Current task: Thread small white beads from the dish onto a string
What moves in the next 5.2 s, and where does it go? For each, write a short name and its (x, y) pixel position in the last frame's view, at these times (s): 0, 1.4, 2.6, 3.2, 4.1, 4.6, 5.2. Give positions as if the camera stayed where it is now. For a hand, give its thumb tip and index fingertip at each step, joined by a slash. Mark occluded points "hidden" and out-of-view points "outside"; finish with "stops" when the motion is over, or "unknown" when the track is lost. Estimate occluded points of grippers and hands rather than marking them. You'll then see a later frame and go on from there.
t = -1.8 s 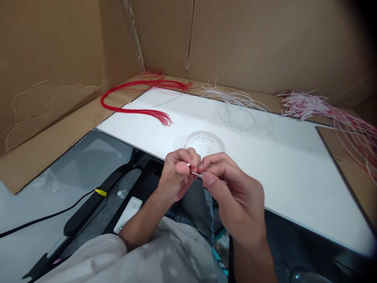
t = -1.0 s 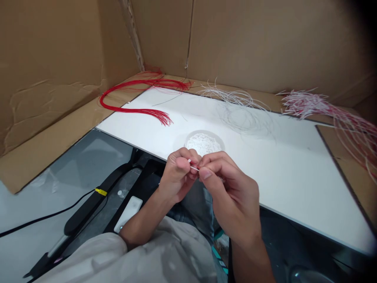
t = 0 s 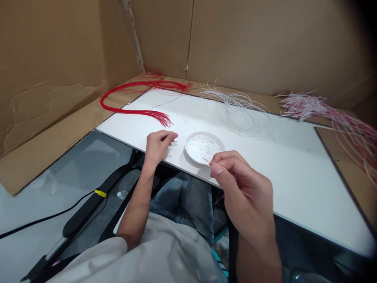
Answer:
thin red and white strings: (208, 163) (202, 163) (204, 172) (205, 172) (205, 170) (204, 168) (199, 168)
left hand: (177, 133)/(177, 135) (197, 156)/(195, 153) (201, 171)/(197, 162) (202, 172)/(198, 164) (205, 175)/(201, 166) (203, 172)/(200, 164) (202, 172)/(198, 167)
right hand: (213, 163)/(213, 181) (208, 166)/(205, 181) (207, 170)/(207, 191) (209, 169)/(208, 188) (211, 166)/(208, 183) (210, 165)/(206, 182) (201, 171)/(198, 178)

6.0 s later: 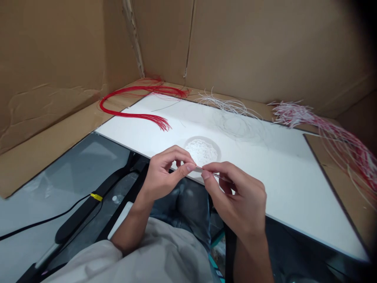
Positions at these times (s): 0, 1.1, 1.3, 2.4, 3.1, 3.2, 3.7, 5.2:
left hand: (196, 168)/(196, 168) (190, 162)/(191, 167) (191, 163)/(191, 167) (189, 158)/(188, 164) (187, 158)/(186, 163) (186, 158)/(186, 163) (187, 160)/(187, 164) (190, 163)/(190, 166)

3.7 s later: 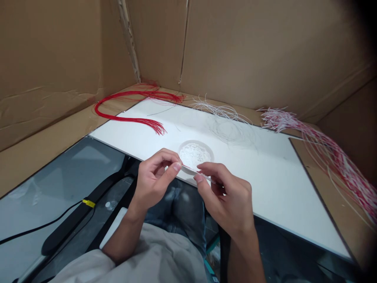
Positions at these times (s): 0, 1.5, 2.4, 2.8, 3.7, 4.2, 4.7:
thin red and white strings: (191, 170) (190, 169) (218, 158) (221, 155) (205, 163) stops
left hand: (181, 163)/(180, 167) (184, 166)/(183, 169) (195, 162)/(194, 161) (204, 153)/(205, 156) (202, 162)/(205, 163) (199, 162)/(205, 164) (201, 164)/(204, 166)
right hand: (200, 175)/(197, 172) (197, 175)/(193, 178) (222, 160)/(218, 166) (223, 156)/(219, 160) (209, 163)/(204, 167) (208, 164)/(203, 169) (209, 165)/(205, 170)

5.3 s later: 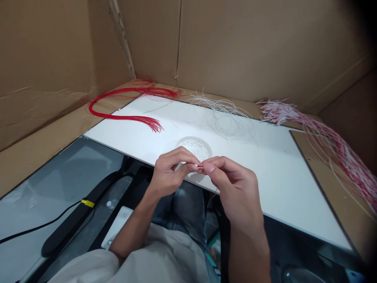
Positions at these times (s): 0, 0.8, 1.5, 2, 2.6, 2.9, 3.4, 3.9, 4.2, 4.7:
thin red and white strings: (201, 167) (202, 166) (198, 166) (204, 169) (203, 173) (204, 174) (206, 164) (201, 176) (199, 179) (198, 180)
left hand: (201, 168)/(202, 169) (201, 166)/(204, 167) (197, 166)/(198, 167) (198, 165)/(199, 167) (211, 177)/(210, 176) (212, 180)/(210, 177) (197, 172)/(197, 171) (200, 179)/(198, 179) stops
right hand: (203, 162)/(199, 172) (205, 163)/(200, 172) (200, 165)/(195, 176) (213, 155)/(210, 154) (216, 158)/(211, 155) (214, 159)/(212, 154) (212, 164)/(206, 178) (203, 173)/(200, 188) (202, 177)/(201, 192) (201, 179)/(200, 195)

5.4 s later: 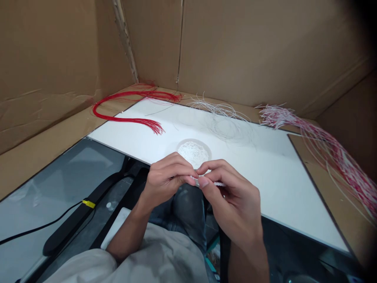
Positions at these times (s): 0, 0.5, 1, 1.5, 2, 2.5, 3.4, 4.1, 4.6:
thin red and white strings: (197, 179) (196, 179) (185, 176) (187, 176) (193, 176) (190, 170) (197, 180) stops
left hand: (200, 181)/(199, 182) (200, 182)/(198, 181) (187, 173)/(191, 171) (181, 172)/(187, 171) (198, 182)/(195, 177) (195, 176)/(191, 171) (199, 183)/(196, 177) stops
right hand: (200, 177)/(198, 191) (198, 176)/(197, 191) (189, 173)/(184, 184) (196, 163)/(187, 170) (205, 167)/(208, 166) (195, 170)/(191, 172) (202, 177)/(202, 192) stops

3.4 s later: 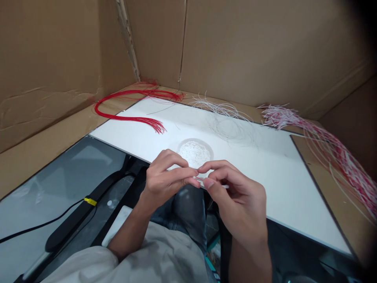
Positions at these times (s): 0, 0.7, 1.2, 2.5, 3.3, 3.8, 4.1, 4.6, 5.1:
thin red and white strings: (200, 179) (199, 179) (200, 180) (197, 173) (192, 174) (189, 174) (184, 172) (195, 171) (196, 173)
left hand: (202, 182)/(198, 176) (200, 179)/(197, 177) (202, 181)/(198, 177) (199, 177)/(197, 173) (205, 183)/(198, 180) (190, 185)/(183, 172) (192, 179)/(185, 170) (191, 164)/(194, 162) (195, 167)/(201, 165)
right hand: (205, 176)/(205, 192) (204, 177)/(204, 192) (203, 177)/(205, 193) (202, 169)/(197, 174) (202, 168)/(191, 165) (193, 174)/(192, 183) (194, 175)/(189, 182) (199, 172)/(197, 182) (201, 171)/(198, 181)

